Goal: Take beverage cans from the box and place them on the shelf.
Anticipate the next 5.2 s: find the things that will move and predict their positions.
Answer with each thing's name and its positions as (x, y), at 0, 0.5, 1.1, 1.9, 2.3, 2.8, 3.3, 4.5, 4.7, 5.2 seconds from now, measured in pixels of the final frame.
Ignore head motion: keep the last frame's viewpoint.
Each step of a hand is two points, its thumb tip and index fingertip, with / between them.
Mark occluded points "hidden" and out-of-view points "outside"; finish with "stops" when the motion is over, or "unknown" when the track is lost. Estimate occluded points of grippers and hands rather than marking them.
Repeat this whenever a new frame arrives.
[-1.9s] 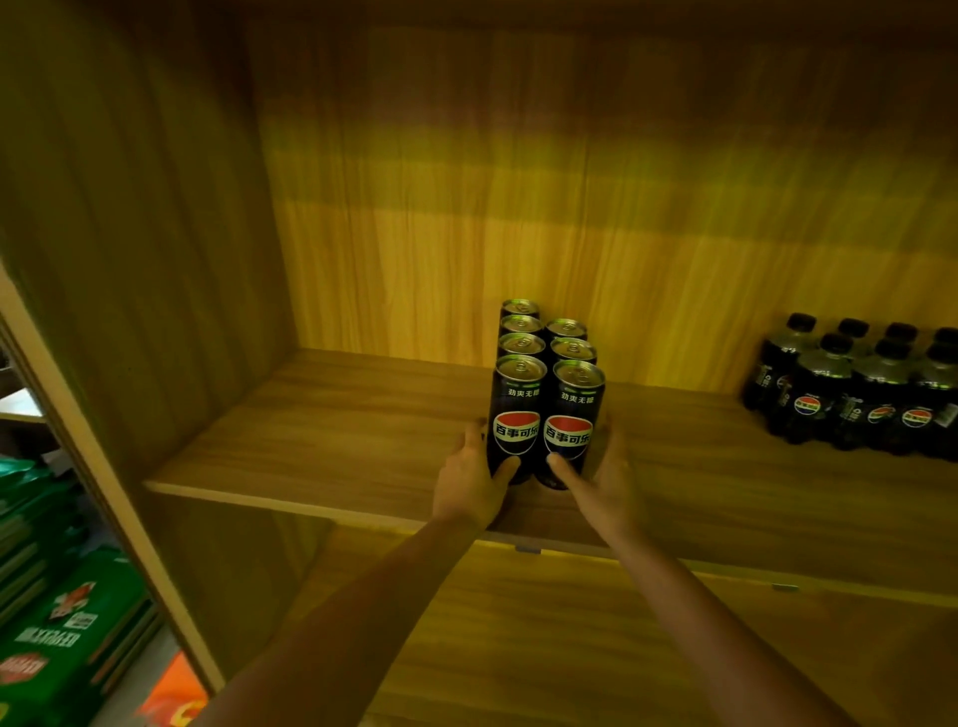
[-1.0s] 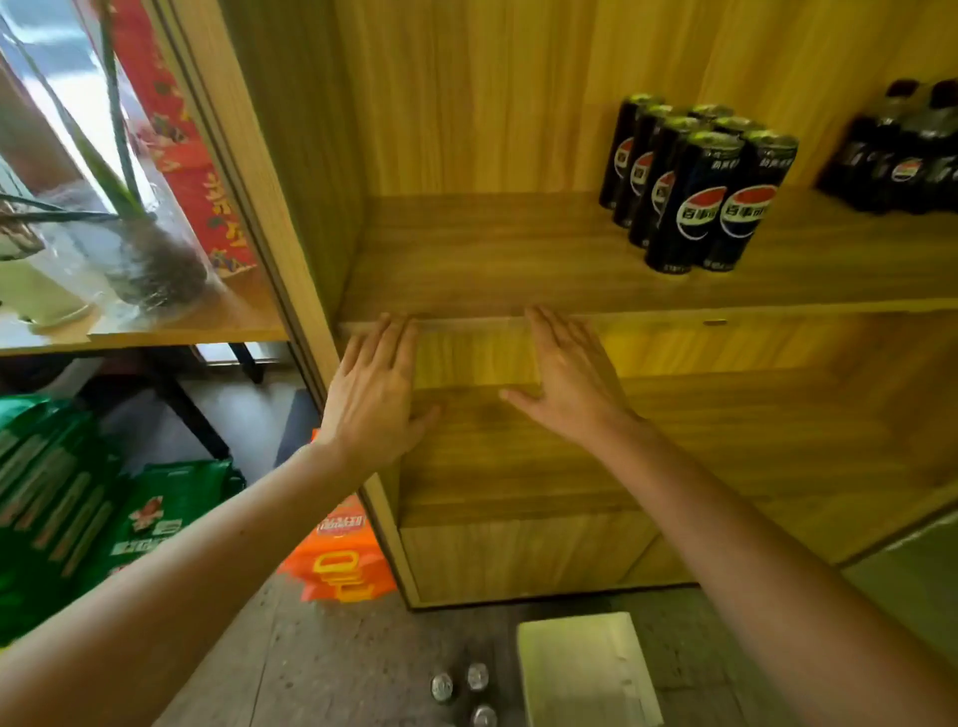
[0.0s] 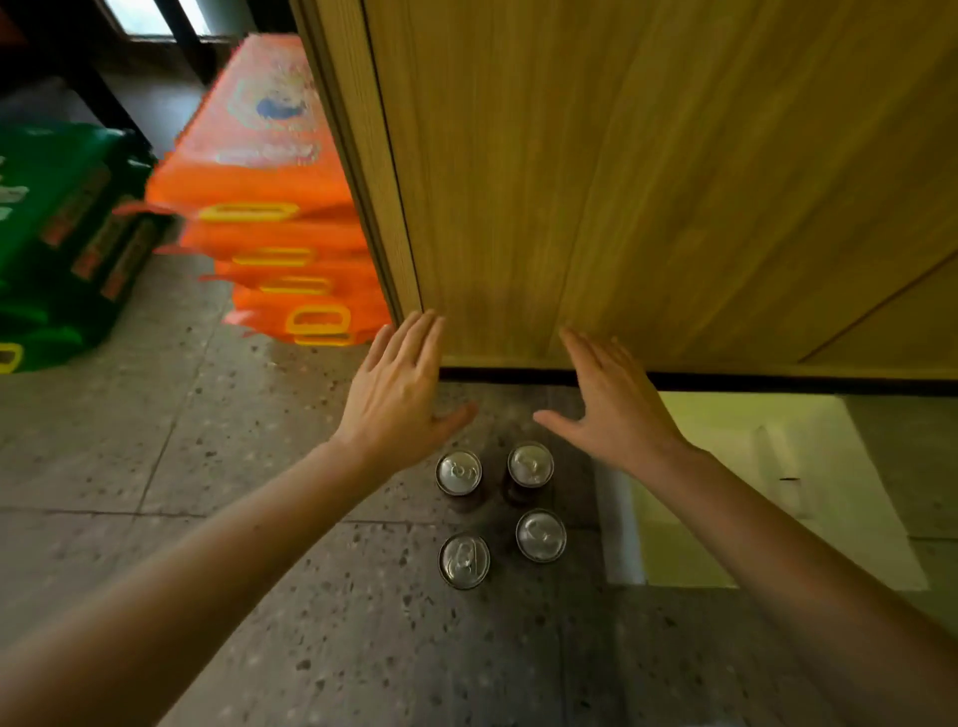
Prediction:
black Pepsi can: (461, 480) (463, 483) (467, 437) hidden hidden hidden hidden hidden hidden hidden
black Pepsi can: (528, 472) (527, 475) (555, 433) hidden hidden hidden hidden hidden hidden hidden
left hand: (482, 405)/(443, 316) (486, 498)/(455, 444) (491, 443)/(465, 397) unknown
right hand: (524, 413)/(557, 324) (505, 495)/(528, 432) (531, 440)/(554, 385) unknown

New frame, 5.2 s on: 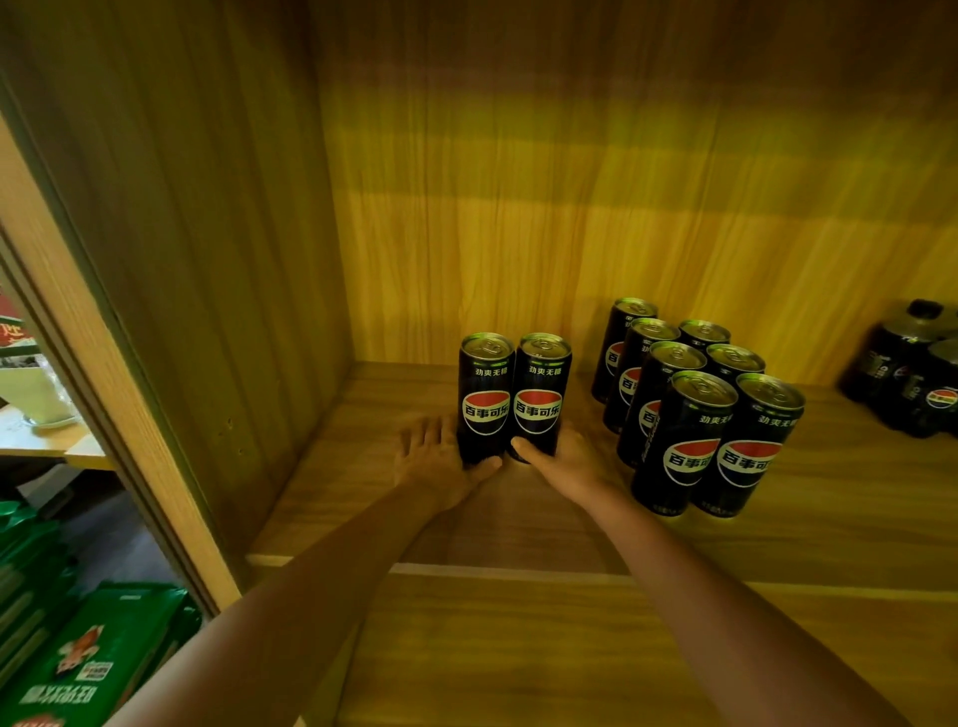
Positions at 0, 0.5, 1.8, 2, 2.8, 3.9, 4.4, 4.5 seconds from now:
black Pepsi can: (485, 400) (486, 372) stops
black Pepsi can: (537, 399) (543, 365) stops
black Pepsi can: hidden hidden outside outside outside outside (383, 657) (433, 556)
black Pepsi can: hidden hidden outside outside outside outside (524, 636) (547, 550)
left hand: (498, 455)/(446, 406) (394, 505)/(354, 403) outside outside outside outside (456, 585)/(433, 469) (478, 526)/(444, 426)
right hand: (499, 439)/(540, 409) (463, 481)/(502, 391) outside outside outside outside (478, 591)/(541, 461) (503, 531)/(552, 427)

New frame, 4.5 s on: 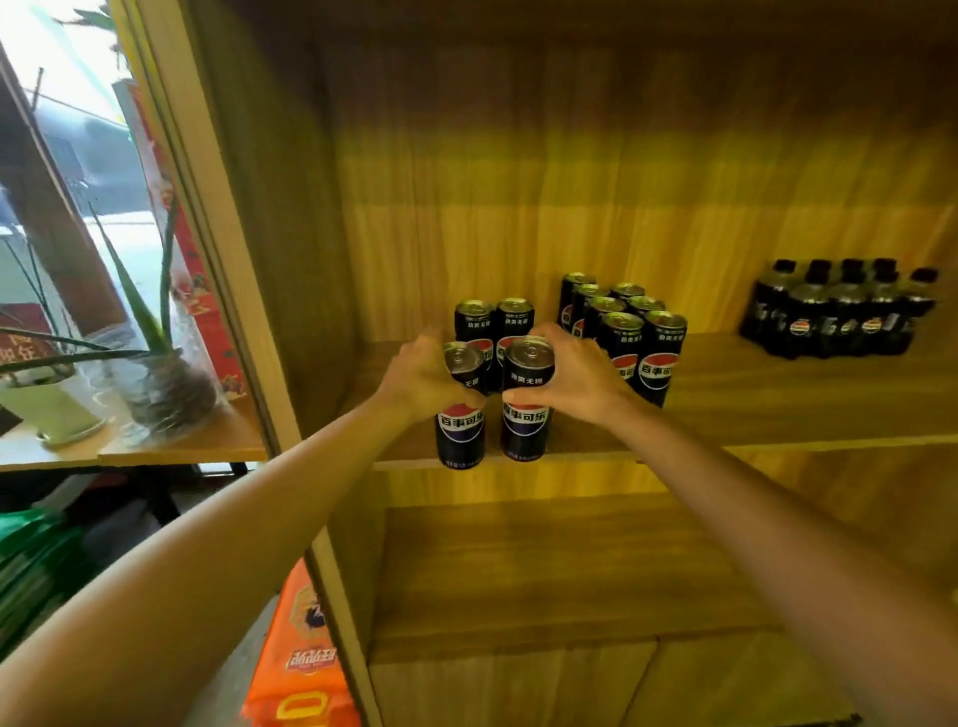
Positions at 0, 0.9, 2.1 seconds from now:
black Pepsi can: (461, 406) (484, 362) (481, 368)
black Pepsi can: (525, 399) (522, 363) (523, 366)
left hand: (483, 405)/(454, 353) (498, 367)/(461, 327) (489, 415)/(461, 395)
right hand: (499, 399)/(523, 343) (505, 362)/(530, 317) (507, 411)/(527, 391)

